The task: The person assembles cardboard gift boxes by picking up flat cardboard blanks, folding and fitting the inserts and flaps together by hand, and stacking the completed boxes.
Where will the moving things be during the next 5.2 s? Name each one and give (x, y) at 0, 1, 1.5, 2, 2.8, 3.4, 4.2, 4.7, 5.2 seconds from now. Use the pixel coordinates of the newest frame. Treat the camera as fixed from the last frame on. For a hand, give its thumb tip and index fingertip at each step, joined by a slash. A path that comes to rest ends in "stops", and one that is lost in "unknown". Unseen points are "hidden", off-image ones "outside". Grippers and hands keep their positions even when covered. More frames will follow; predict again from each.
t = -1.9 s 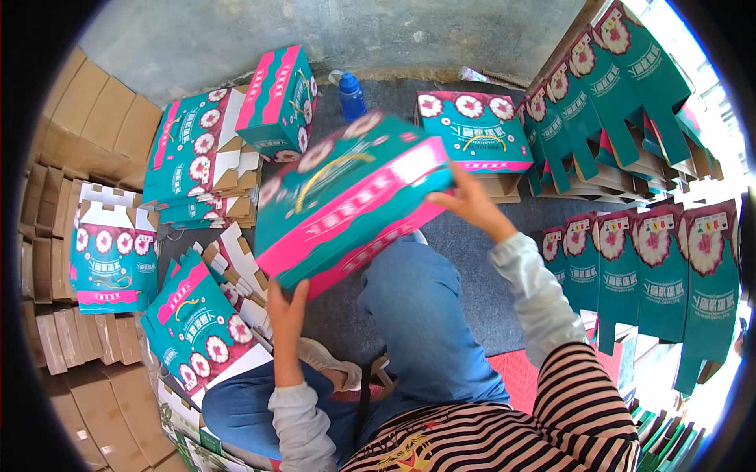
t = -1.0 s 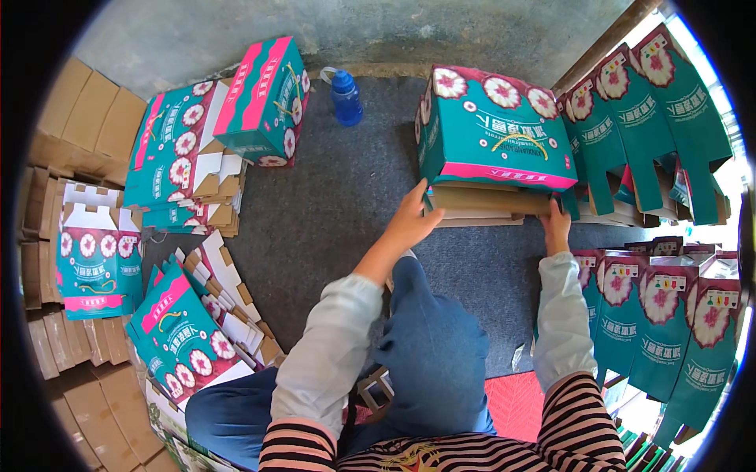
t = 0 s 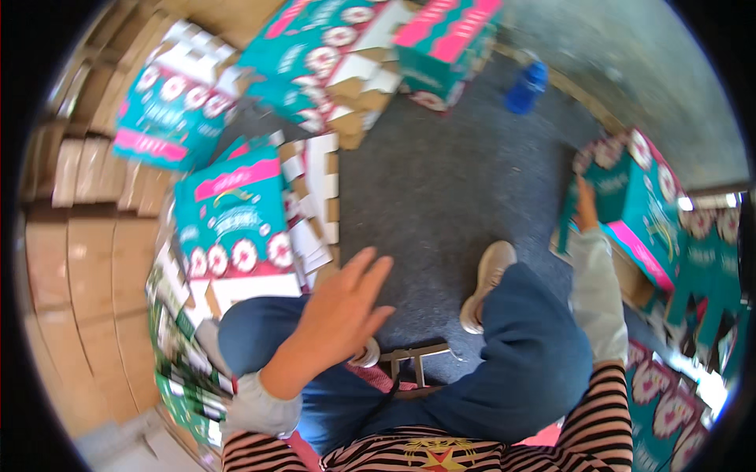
teal and pink cardboard gift box: (236, 230) (236, 230) (236, 230) (247, 236) (241, 238) (211, 229) (343, 251) (398, 260) (414, 220)
left hand: (387, 309)/(387, 258) (434, 433)/(420, 377) (247, 275)/(247, 273) (272, 282)/(259, 288) (263, 280)/(265, 281) (209, 246)/(211, 232) (329, 270)/(360, 264) (345, 256)/(343, 246) (363, 224)/(359, 219)
right hand: (580, 174)/(584, 180) (335, 400)/(313, 366) (307, 403)/(277, 376) (398, 311)/(381, 289) (416, 300)/(397, 281) (381, 270)/(364, 240) (467, 237)/(448, 211) (525, 211)/(522, 186) (432, 250)/(454, 207)

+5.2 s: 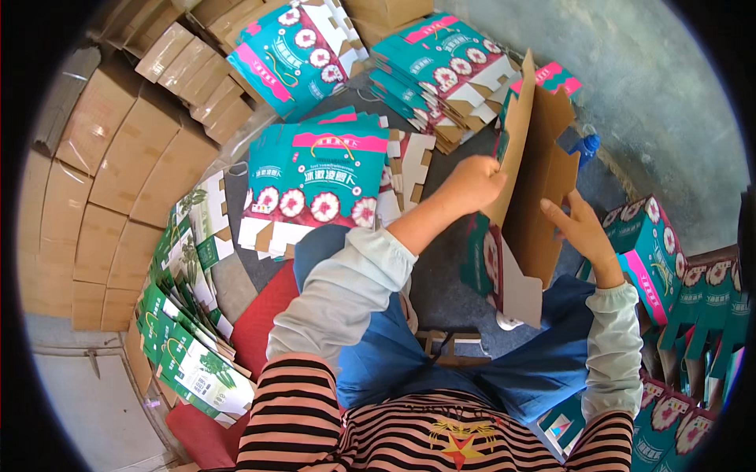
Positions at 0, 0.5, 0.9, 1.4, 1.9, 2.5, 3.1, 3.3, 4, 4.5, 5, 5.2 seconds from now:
teal and pink cardboard gift box: (520, 195) (522, 214) (532, 202) (541, 200) (538, 201) (542, 209) (542, 204) (546, 205) (544, 214) (548, 216) (545, 218) (528, 197)
left hand: (506, 176)/(496, 177) (491, 238)/(494, 188) (473, 248)/(492, 222) (504, 268)/(510, 226) (513, 272)/(523, 230) (513, 276)/(527, 237) (522, 285)/(525, 243) (524, 290)/(526, 246) (525, 291)/(525, 250) (533, 259)/(551, 233) (535, 282)/(550, 253) (501, 248)/(513, 230)
right hand: (553, 192)/(557, 183) (539, 207)/(537, 189) (559, 177)/(558, 178) (566, 170)/(565, 171) (566, 165)/(565, 170) (573, 152)/(572, 134) (567, 147)/(572, 123) (576, 148)/(580, 128) (573, 156)/(566, 152) (559, 167)/(571, 153) (567, 167)/(577, 165) (581, 186)/(583, 197)

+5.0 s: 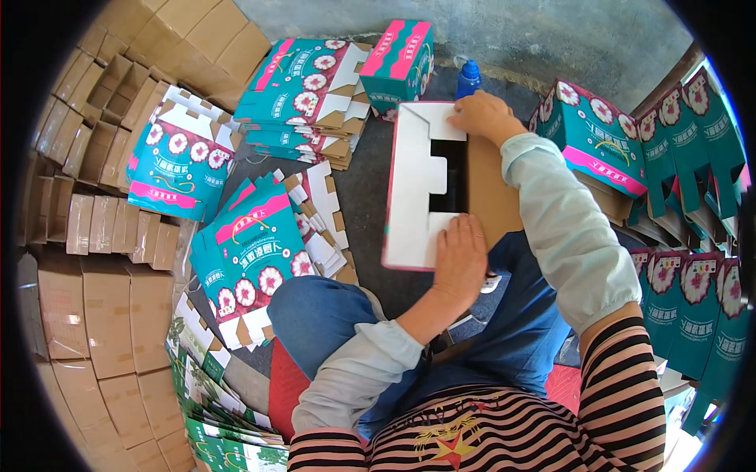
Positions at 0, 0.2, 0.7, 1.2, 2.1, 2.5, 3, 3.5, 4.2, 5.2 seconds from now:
teal and pink cardboard gift box: (449, 185) (419, 176) (388, 177) (389, 182) (412, 201) (396, 163) (403, 171) (422, 192) (426, 189) (421, 201)
left hand: (477, 249)/(473, 214) (419, 241)/(421, 218) (359, 202)/(325, 180) (390, 216)/(369, 195) (301, 221)/(336, 229) (337, 216)/(330, 204) (308, 226)/(315, 216) (337, 199)/(343, 205) (341, 190)/(343, 204) (350, 222)/(346, 220)
right hand: (450, 118)/(461, 108) (475, 126)/(487, 134) (430, 158)/(418, 124) (438, 176)/(423, 158) (472, 104)/(473, 130) (478, 95)/(473, 121) (483, 128)/(476, 139) (474, 139)/(487, 120) (457, 129)/(484, 123) (473, 161)/(470, 143)

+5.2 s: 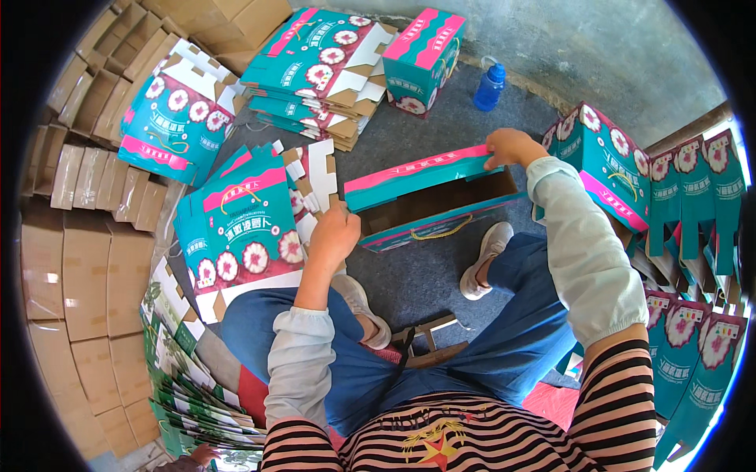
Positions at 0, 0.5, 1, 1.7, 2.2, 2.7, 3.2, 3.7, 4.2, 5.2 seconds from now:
teal and pink cardboard gift box: (428, 198) (421, 200) (423, 197) (433, 197) (426, 196) (431, 196) (420, 196) (531, 116) (624, 165) (621, 142)
left hand: (351, 210)/(346, 206) (359, 207)/(351, 202) (375, 207)/(368, 204) (373, 220)/(364, 197) (372, 221)/(363, 197) (365, 241)/(366, 216) (363, 207)/(352, 214) (454, 177)/(443, 153) (582, 190)/(573, 151) (316, 280)/(291, 246)
right hand: (486, 166)/(486, 147) (474, 163)/(464, 147) (471, 175)/(463, 142) (476, 165)/(484, 165) (482, 188)/(477, 161) (514, 181)/(502, 184) (489, 180)/(490, 176) (603, 202)/(621, 180) (641, 245)/(654, 242) (631, 172)/(642, 156)

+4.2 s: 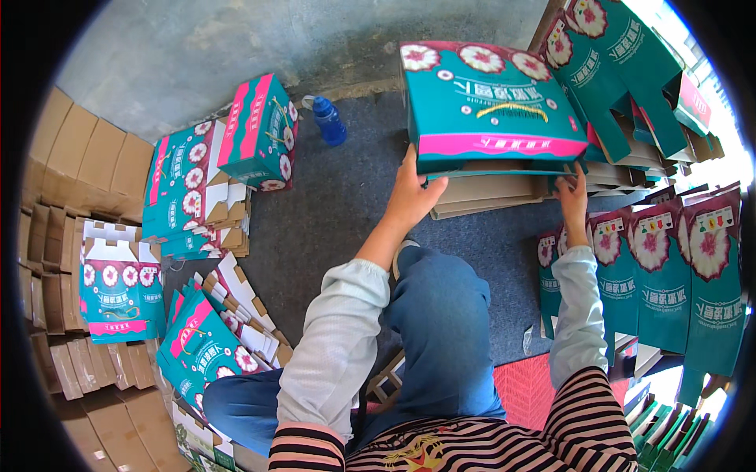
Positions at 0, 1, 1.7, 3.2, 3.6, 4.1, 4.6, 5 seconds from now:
teal and pink cardboard gift box: (494, 109) (472, 91) (490, 86) stops
teal and pink cardboard gift box: (207, 354) (207, 354) (226, 359) (192, 302) (256, 250) (303, 203) (299, 239) (300, 252)
left hand: (444, 177)/(416, 143) (243, 395)/(217, 378) (275, 397)/(275, 395) (165, 338)/(162, 325) (224, 279)/(222, 265) (247, 299)/(257, 275) (314, 315)/(247, 289) (286, 311)/(241, 280)
right hand: (560, 177)/(575, 162) (491, 119)/(493, 92) (359, 299)/(338, 284) (233, 306)/(242, 282) (240, 263)/(251, 238) (295, 197)/(299, 195) (270, 227)/(270, 215) (271, 229)/(271, 218)

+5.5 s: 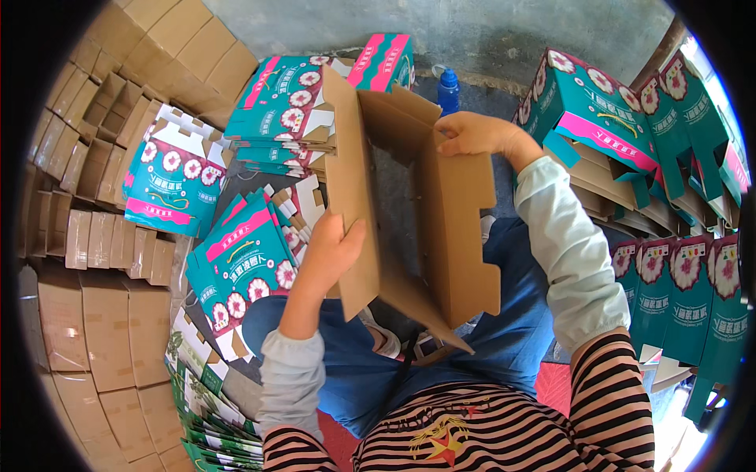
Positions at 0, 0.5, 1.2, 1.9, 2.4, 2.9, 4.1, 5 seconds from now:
teal and pink cardboard gift box: (411, 206) (407, 204) (413, 208) (410, 214) (429, 208) (412, 217) (422, 212) (415, 221)
left hand: (362, 219)/(364, 199) (368, 236)/(381, 185) (380, 236)/(398, 187) (389, 240)/(406, 192) (407, 248)/(393, 220) (414, 270)/(415, 249) (412, 262)/(388, 238) (426, 276)/(408, 252)
right hand: (440, 147)/(435, 134) (435, 143)/(428, 125) (437, 117)/(448, 112) (415, 323)/(415, 304) (440, 258)/(436, 241) (450, 146)/(436, 133) (455, 200)/(436, 168) (452, 214)/(442, 190)

